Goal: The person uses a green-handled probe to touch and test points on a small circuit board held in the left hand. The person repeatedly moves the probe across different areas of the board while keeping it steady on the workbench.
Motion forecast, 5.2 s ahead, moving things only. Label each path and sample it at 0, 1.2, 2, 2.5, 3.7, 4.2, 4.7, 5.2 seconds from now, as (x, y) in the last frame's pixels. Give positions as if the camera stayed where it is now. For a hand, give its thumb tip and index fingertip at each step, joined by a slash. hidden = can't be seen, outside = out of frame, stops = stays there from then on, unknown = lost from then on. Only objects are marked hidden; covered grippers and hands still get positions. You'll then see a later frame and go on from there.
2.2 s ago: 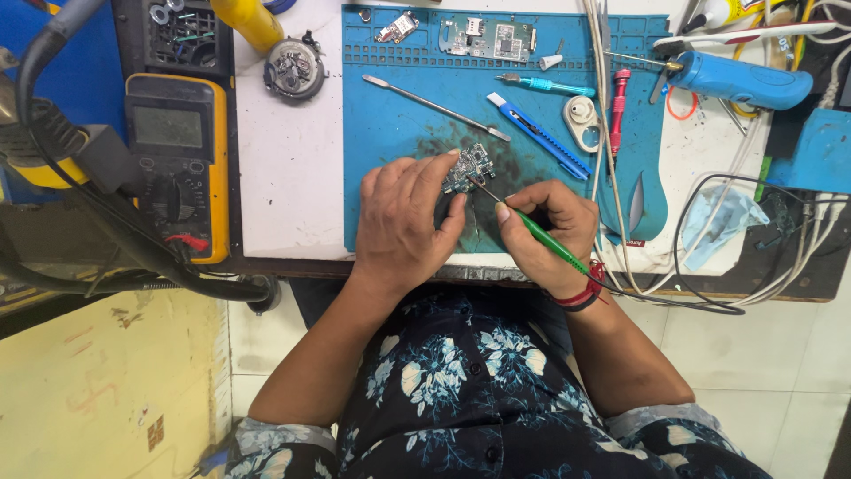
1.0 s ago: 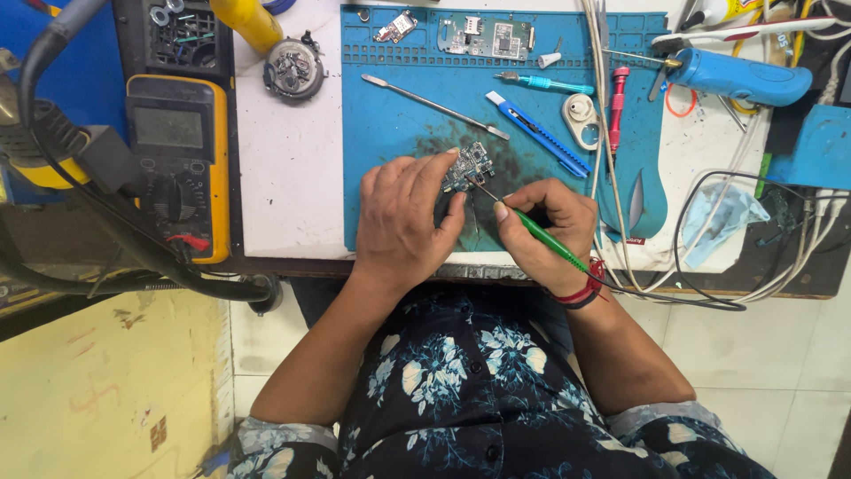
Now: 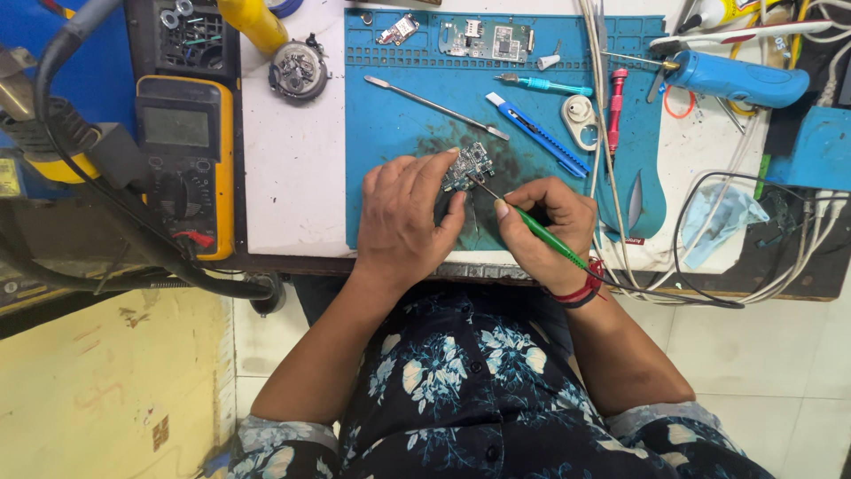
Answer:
left hand: (460, 197)/(453, 151) (436, 133)/(412, 67) (423, 68)/(414, 17) (428, 145)/(430, 107) (469, 199)/(452, 141) (468, 195)/(459, 147) stops

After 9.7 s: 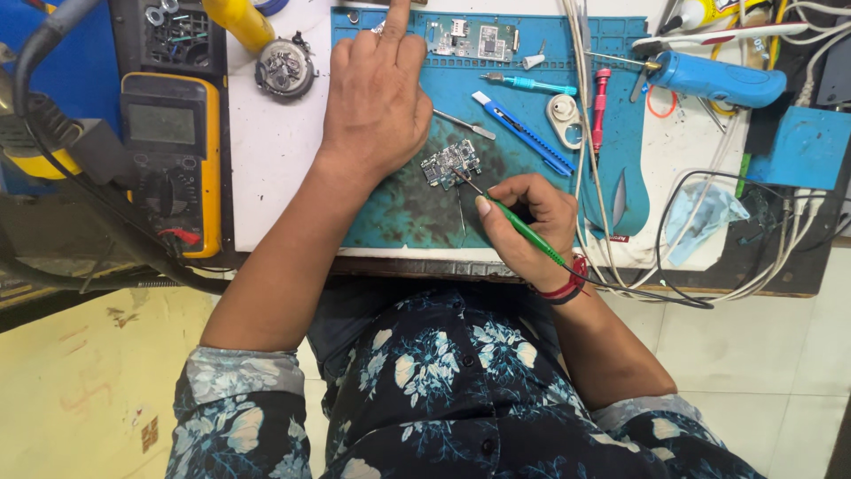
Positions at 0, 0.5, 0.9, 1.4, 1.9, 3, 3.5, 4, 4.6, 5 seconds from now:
left hand: (418, 92)/(414, 61) (421, 80)/(416, 50) (421, 82)/(416, 47) (421, 83)/(416, 46) (411, 59)/(403, 18) (404, 46)/(392, 7) unknown

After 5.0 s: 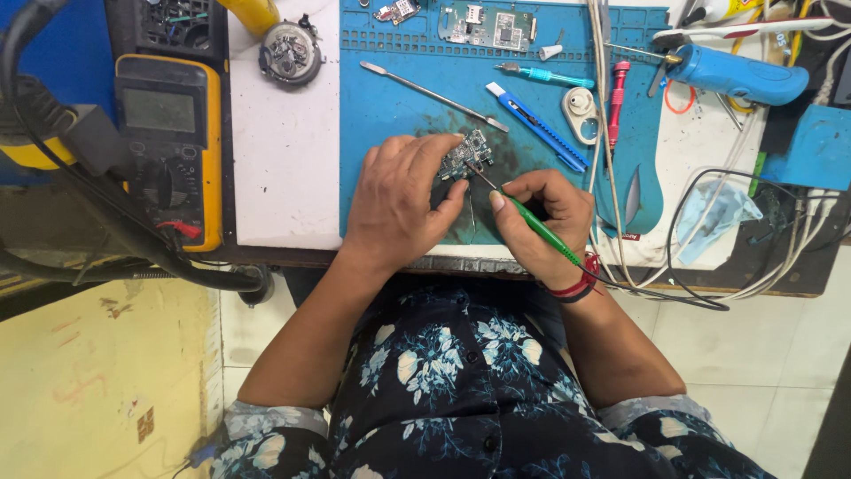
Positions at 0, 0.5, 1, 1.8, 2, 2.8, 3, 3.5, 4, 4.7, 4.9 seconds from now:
right hand: (499, 196)/(511, 191) (498, 195)/(511, 190) (498, 195)/(510, 189) (498, 194)/(510, 188) (497, 193)/(509, 188) (497, 192)/(509, 187) (497, 193)/(509, 188) (503, 192)/(515, 185) stops

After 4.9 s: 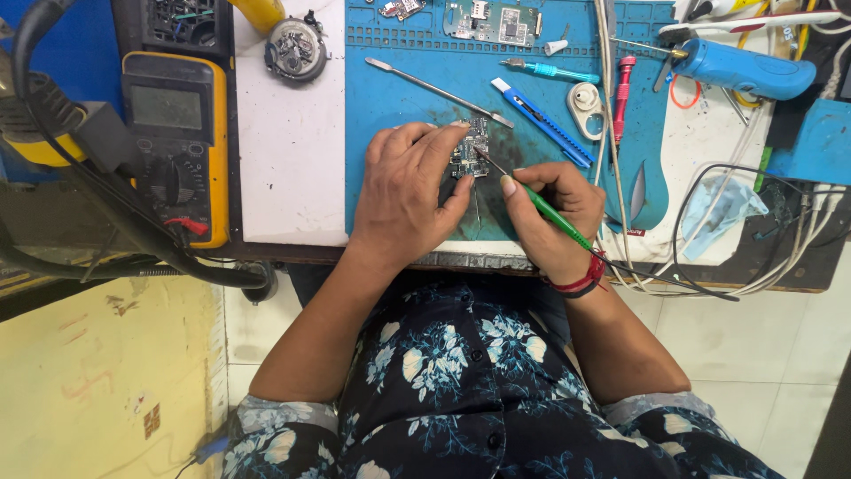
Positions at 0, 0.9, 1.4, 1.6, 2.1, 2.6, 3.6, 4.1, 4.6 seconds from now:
left hand: (467, 181)/(463, 123) (420, 59)/(422, 9) (422, 54)/(423, 12) (416, 65)/(419, 25) (443, 143)/(441, 111) (444, 125)/(447, 82) (460, 155)/(458, 95) (429, 67)/(425, 28) (447, 134)/(453, 104)

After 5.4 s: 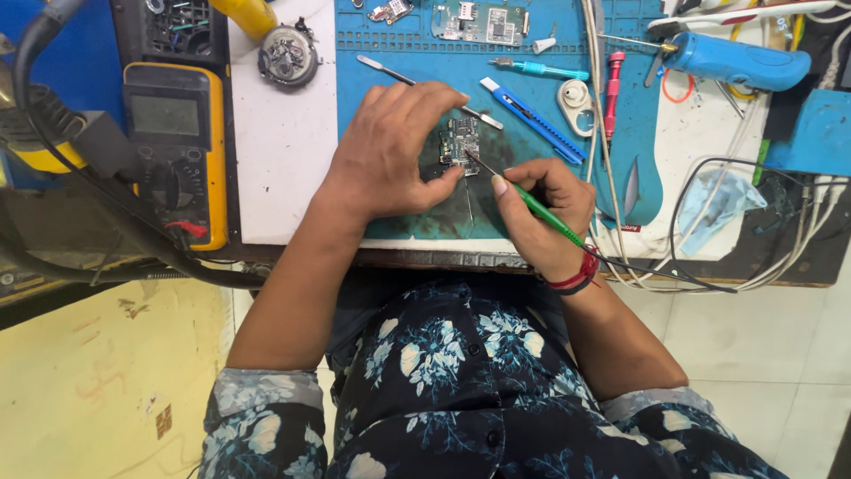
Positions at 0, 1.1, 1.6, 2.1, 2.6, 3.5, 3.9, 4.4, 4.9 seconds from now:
left hand: (455, 174)/(459, 101) (457, 179)/(463, 112) (458, 180)/(463, 113) (458, 180)/(462, 111) (458, 178)/(463, 111) (458, 177)/(476, 110) (459, 178)/(472, 105) stops

